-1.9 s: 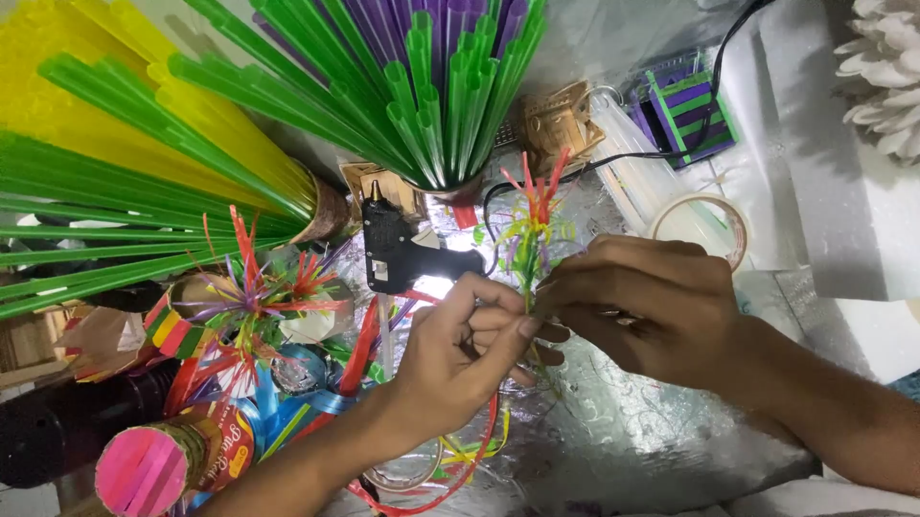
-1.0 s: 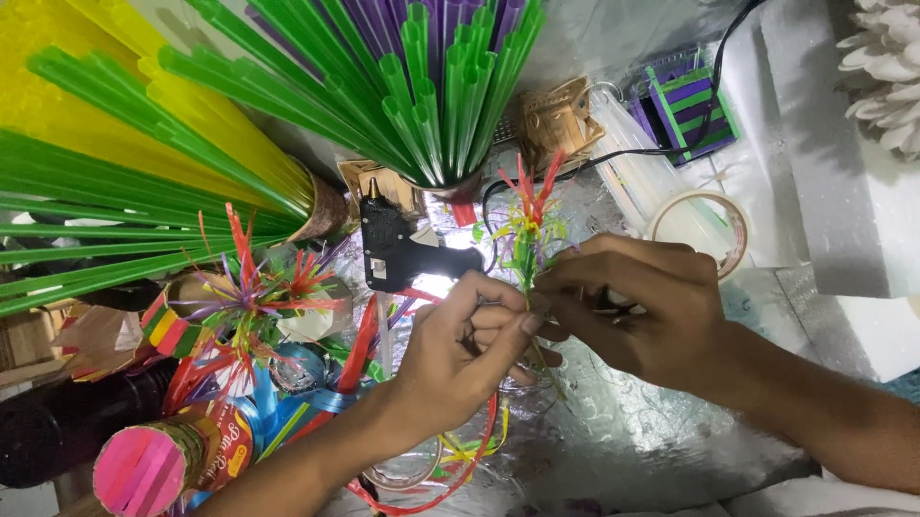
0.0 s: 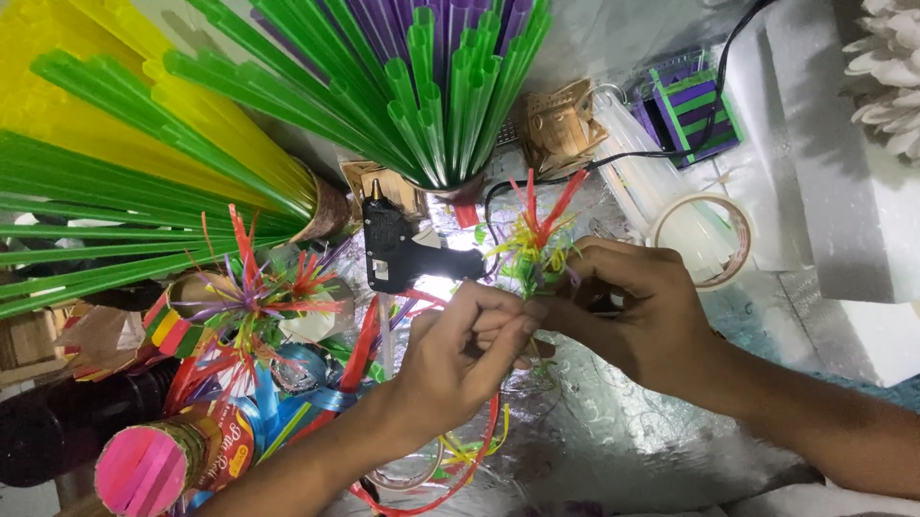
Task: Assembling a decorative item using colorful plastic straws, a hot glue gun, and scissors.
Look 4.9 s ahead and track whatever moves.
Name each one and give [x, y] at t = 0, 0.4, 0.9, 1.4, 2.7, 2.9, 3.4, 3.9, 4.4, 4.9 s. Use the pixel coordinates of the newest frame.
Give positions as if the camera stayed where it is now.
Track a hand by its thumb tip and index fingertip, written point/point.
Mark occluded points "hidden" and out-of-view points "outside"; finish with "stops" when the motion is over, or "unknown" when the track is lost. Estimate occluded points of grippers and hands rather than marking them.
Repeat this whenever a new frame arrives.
multicolored straw flower: [533, 256] [535, 267] [547, 268] [563, 268] [526, 268] [528, 264] [519, 261] [534, 254] [526, 253] [518, 250]
left hand: [523, 329]/[524, 313] [526, 328]/[521, 324] [528, 329]/[529, 315] [527, 332]/[515, 297] [515, 328]/[510, 296] [517, 326]/[509, 300] [515, 324]/[511, 307] [508, 318]/[519, 312] [506, 313]/[510, 318] [502, 307]/[508, 320]
right hand: [529, 304]/[575, 316] [533, 304]/[552, 318] [536, 309]/[533, 274] [537, 305]/[574, 322] [527, 319]/[542, 301] [531, 309]/[557, 312] [529, 310]/[536, 301] [527, 307]/[554, 319] [526, 311]/[528, 297] [528, 317]/[518, 304]

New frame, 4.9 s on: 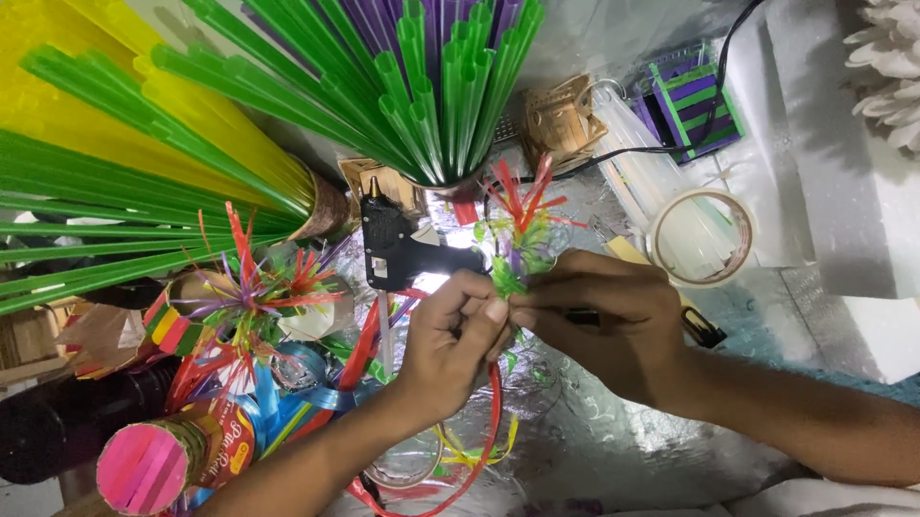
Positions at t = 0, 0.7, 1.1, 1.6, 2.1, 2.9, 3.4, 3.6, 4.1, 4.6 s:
multicolored straw flower: [516, 247] [516, 249] [545, 258] [517, 285] [488, 254] [485, 257] [487, 264] [488, 264] [487, 263] [481, 275]
left hand: [499, 305]/[506, 318] [502, 313]/[508, 324] [519, 318]/[520, 307] [522, 320]/[511, 305] [512, 313]/[496, 291] [515, 313]/[507, 303] [521, 318]/[508, 302] [526, 318]/[506, 297] [519, 325]/[515, 305] [531, 331]/[512, 311]
right hand: [526, 315]/[516, 302] [519, 327]/[519, 307] [522, 311]/[525, 303] [531, 310]/[522, 283] [529, 314]/[544, 307] [530, 308]/[547, 305] [531, 318]/[554, 304] [535, 319]/[554, 304] [534, 319]/[557, 304] [531, 323]/[553, 315]

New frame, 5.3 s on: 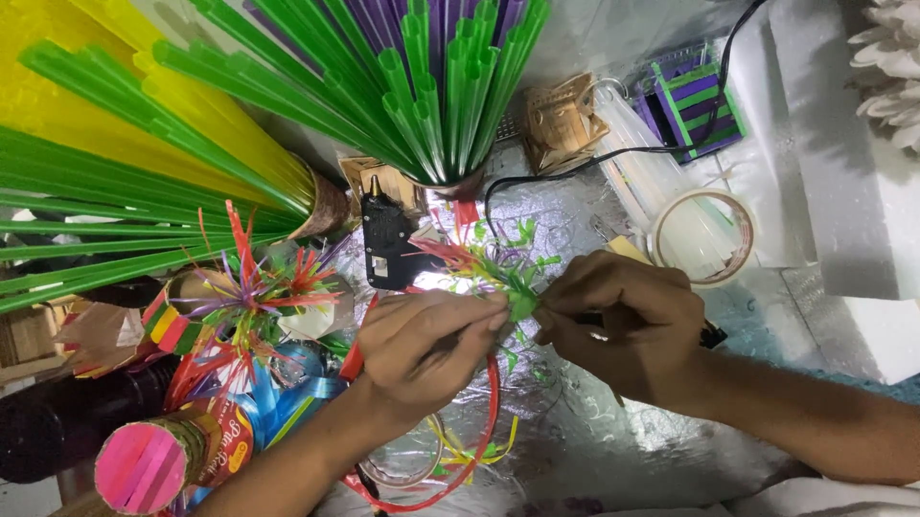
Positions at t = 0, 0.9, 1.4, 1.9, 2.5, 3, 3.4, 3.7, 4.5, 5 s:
multicolored straw flower: [486, 273] [487, 268] [490, 267] [463, 292] [478, 272] [490, 244] [477, 229] [464, 243] [475, 254] [693, 240]
left hand: [502, 315]/[494, 303] [515, 328]/[502, 313] [523, 344]/[489, 329] [503, 308]/[506, 320] [505, 309]/[500, 323] [503, 300]/[495, 302] [500, 298]/[503, 286] [502, 293]/[505, 293] [504, 301]/[499, 300] [572, 396]/[567, 391]
right hand: [533, 318]/[555, 310] [538, 320]/[561, 306] [540, 311]/[563, 303] [530, 319]/[529, 305] [521, 326]/[534, 308] [515, 310]/[514, 298] [512, 305]/[509, 296] [509, 310]/[506, 297] [504, 320]/[507, 300] [552, 241]/[550, 238]

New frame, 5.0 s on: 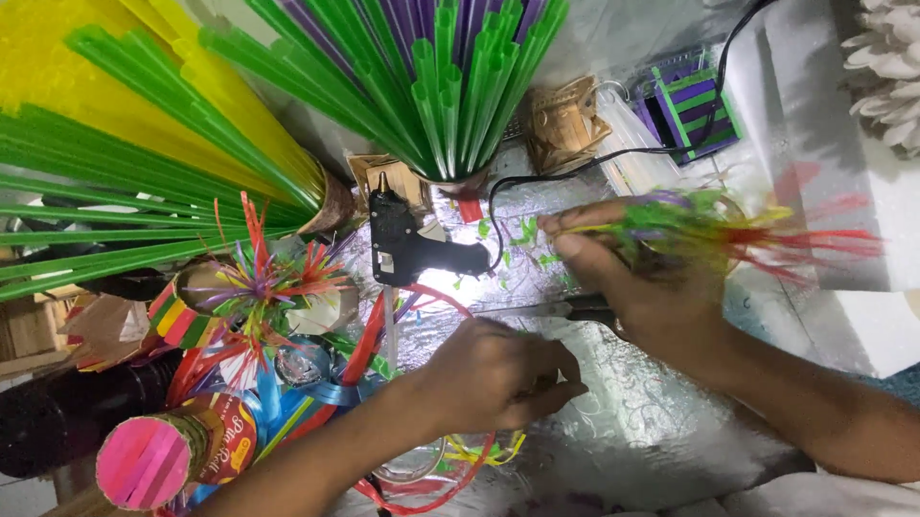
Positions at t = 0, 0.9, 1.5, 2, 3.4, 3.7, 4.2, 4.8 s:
multicolored straw flower: [697, 233] [534, 232] [363, 205] [439, 230] [327, 332] [417, 224] [694, 257] [525, 236]
left hand: [577, 388]/[572, 384] [565, 372]/[544, 374] [565, 373]/[545, 371] [565, 435]/[543, 458] [566, 486]/[531, 502] [575, 497]/[529, 505] [542, 405]/[517, 428] [529, 387]/[519, 404]
right hand: [560, 235]/[558, 232] [483, 201]/[500, 160] [455, 163]/[453, 176] [446, 268]/[462, 234] [358, 333]/[365, 332] [372, 338]/[386, 334] [530, 210]/[518, 164] [495, 183]/[500, 168]

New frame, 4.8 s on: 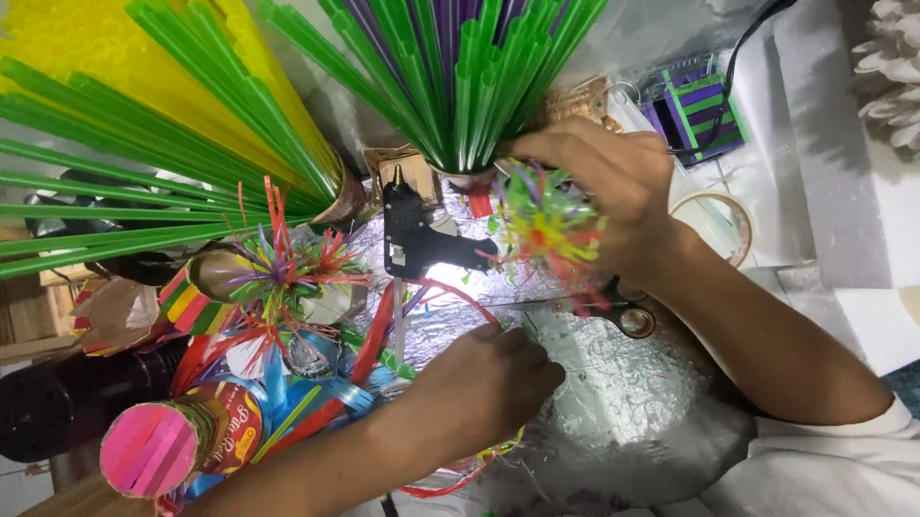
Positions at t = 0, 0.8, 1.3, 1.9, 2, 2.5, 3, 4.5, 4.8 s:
multicolored straw flower: [546, 223] [513, 213] [481, 207] stops
black-handled scissors: [601, 306] [601, 306] [601, 306] [601, 306] [601, 306] [601, 306] [601, 306] [620, 364] [597, 333]
single green plastic straw: hidden hidden hidden hidden outside [600, 21] hidden [452, 367] [462, 362]
left hand: [536, 378]/[527, 394] [523, 386]/[519, 394] [496, 364]/[499, 353] [581, 81]/[596, 8] [586, 57]/[592, 4] [561, 6]/outside [704, 238]/[742, 115] [487, 287]/[501, 281] [480, 290]/[490, 260]
right hand: [513, 173]/[519, 159] [562, 172]/[530, 160] outside/[617, 0] [589, 19]/outside [596, 38]/outside outside unknown

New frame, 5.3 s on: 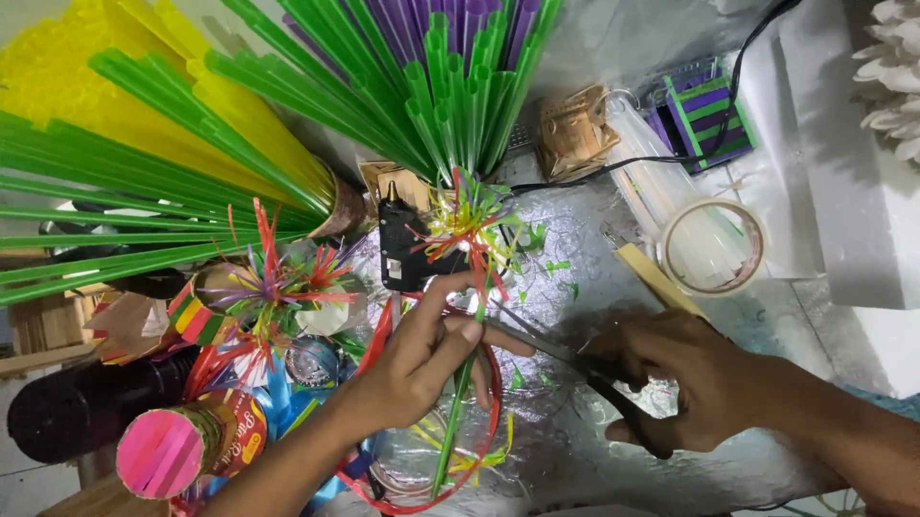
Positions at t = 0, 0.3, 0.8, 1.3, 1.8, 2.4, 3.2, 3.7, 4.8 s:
black-handled scissors: [582, 363] [580, 364] [574, 363] [555, 352] [561, 357] [551, 359] [553, 356] [565, 358] [570, 348]
single green plastic straw: [460, 388] [476, 389] [475, 387] [459, 381] [474, 333] [488, 325] [478, 326] [491, 322] [481, 318]
left hand: [477, 330]/[494, 289] [495, 341]/[511, 306] [496, 338]/[513, 299] [484, 330]/[508, 292] [503, 329]/[514, 312] [498, 326]/[516, 332] [498, 327]/[499, 304] [489, 333]/[476, 260] [492, 323]/[493, 321]
right hand: [608, 432]/[640, 382] [605, 435]/[582, 357] [599, 431]/[574, 358] [582, 417]/[556, 350] [579, 408]/[565, 356] [570, 409]/[556, 355] [569, 410]/[544, 337] [582, 425]/[552, 338] [583, 415]/[555, 329]

